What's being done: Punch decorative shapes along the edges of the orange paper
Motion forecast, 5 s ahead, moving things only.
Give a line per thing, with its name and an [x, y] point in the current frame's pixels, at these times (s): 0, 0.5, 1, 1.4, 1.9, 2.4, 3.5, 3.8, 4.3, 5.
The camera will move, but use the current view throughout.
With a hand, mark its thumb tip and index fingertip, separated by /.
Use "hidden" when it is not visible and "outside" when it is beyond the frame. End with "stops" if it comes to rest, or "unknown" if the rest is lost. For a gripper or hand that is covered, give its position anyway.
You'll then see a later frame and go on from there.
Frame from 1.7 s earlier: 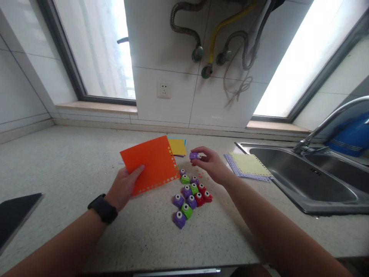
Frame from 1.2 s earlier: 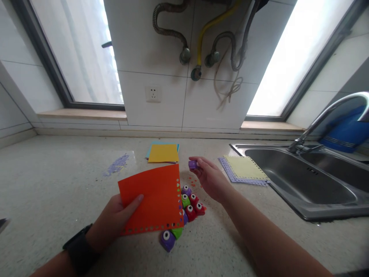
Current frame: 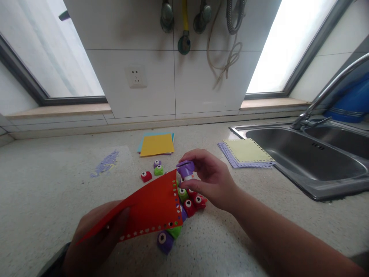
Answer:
purple craft punch: [186, 169] [184, 172] [181, 173] [180, 173] [180, 172] [177, 176] stops
left hand: [126, 210]/[133, 211] [127, 210]/[133, 210] [133, 210]/[135, 215] [133, 206]/[136, 200] [134, 204]/[138, 198] [138, 205]/[143, 204] stops
right hand: [180, 188]/[185, 163] [179, 192]/[183, 164] [177, 187]/[177, 167] [177, 173]/[176, 170] [178, 168]/[178, 172] [174, 174]/[176, 178] [171, 175]/[179, 185] stops

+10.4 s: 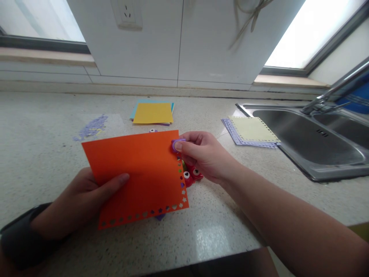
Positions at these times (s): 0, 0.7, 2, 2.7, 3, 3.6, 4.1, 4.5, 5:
orange paper sheet: [138, 178] [139, 175] [134, 161] [145, 118] [144, 122] [148, 128] [148, 129] [147, 128] [150, 131]
purple craft punch: [177, 145] [191, 130] [188, 143] [189, 141] [188, 141] [190, 142] [190, 143] [189, 142] [195, 144]
left hand: [130, 173]/[137, 167] [129, 170]/[138, 166] [125, 165]/[132, 154] [139, 123]/[137, 119] [139, 126]/[137, 122] [139, 132]/[139, 125] [139, 131]/[139, 126] [139, 130]/[139, 124] [142, 133]/[141, 127]
right hand: [170, 143]/[176, 149] [189, 125]/[188, 131] [190, 133]/[190, 138] [193, 129]/[191, 136] [192, 129]/[190, 136] [186, 132]/[184, 136] [186, 132]/[184, 136] [185, 135]/[183, 138] [197, 137]/[183, 114]

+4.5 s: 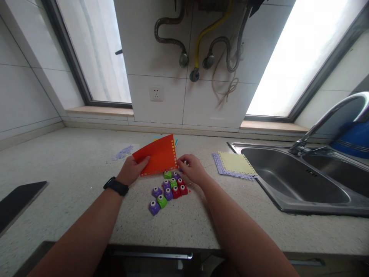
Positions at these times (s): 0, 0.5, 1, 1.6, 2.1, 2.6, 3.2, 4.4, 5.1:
orange paper sheet: [156, 155] [158, 157] [158, 159] [157, 158] [157, 158] [157, 158] [157, 158] [148, 147] [160, 161]
green craft punch: [168, 175] [168, 175] hidden hidden hidden hidden hidden [167, 175] [193, 147]
left hand: [152, 156]/[152, 153] [153, 158]/[153, 154] [154, 159]/[154, 155] [153, 159]/[153, 156] [153, 159]/[153, 155] [153, 158]/[153, 155] [154, 160]/[154, 156] [144, 151]/[143, 148] [156, 159]/[158, 158]
right hand: [179, 162]/[177, 164] [184, 164]/[176, 149] [186, 164]/[176, 149] [187, 163]/[177, 156] [186, 163]/[176, 159] [186, 163]/[176, 159] [185, 163]/[176, 156] [166, 175]/[170, 173] [193, 144]/[196, 147]

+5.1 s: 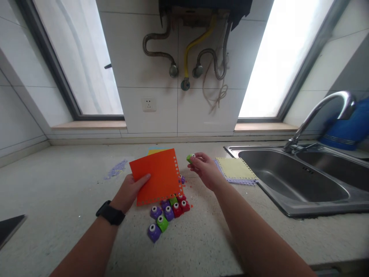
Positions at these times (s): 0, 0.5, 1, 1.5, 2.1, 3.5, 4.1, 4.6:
orange paper sheet: [157, 176] [166, 197] [164, 196] stops
green craft punch: [190, 158] [198, 165] [198, 168] [198, 168] [197, 170] [191, 176] stops
left hand: [153, 174]/[154, 172] [162, 186]/[165, 187] [161, 188]/[162, 187] [161, 187]/[162, 186] [161, 186]/[162, 187] [162, 189]/[162, 189] stops
right hand: [190, 155]/[193, 156] [201, 162]/[200, 162] [199, 169]/[199, 168] [197, 169]/[198, 168] [197, 170]/[198, 169] [190, 175]/[188, 177] [189, 176]/[190, 182] [188, 178]/[188, 181]

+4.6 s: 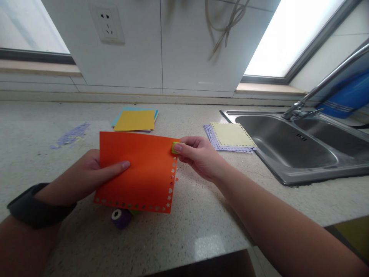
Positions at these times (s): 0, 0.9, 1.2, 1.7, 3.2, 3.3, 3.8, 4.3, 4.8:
orange paper sheet: [137, 172] [137, 171] [137, 170] [137, 170] [136, 165] [135, 165] [136, 164] stops
left hand: [132, 163]/[137, 158] [131, 164]/[137, 159] [131, 164]/[136, 159] [132, 164]/[138, 159] [129, 157]/[135, 155] stops
right hand: [172, 146]/[173, 150] [173, 145]/[173, 151] [173, 145]/[173, 151] [172, 145]/[173, 151] [176, 147]/[178, 154] [175, 147]/[178, 151] [179, 145]/[182, 151] stops

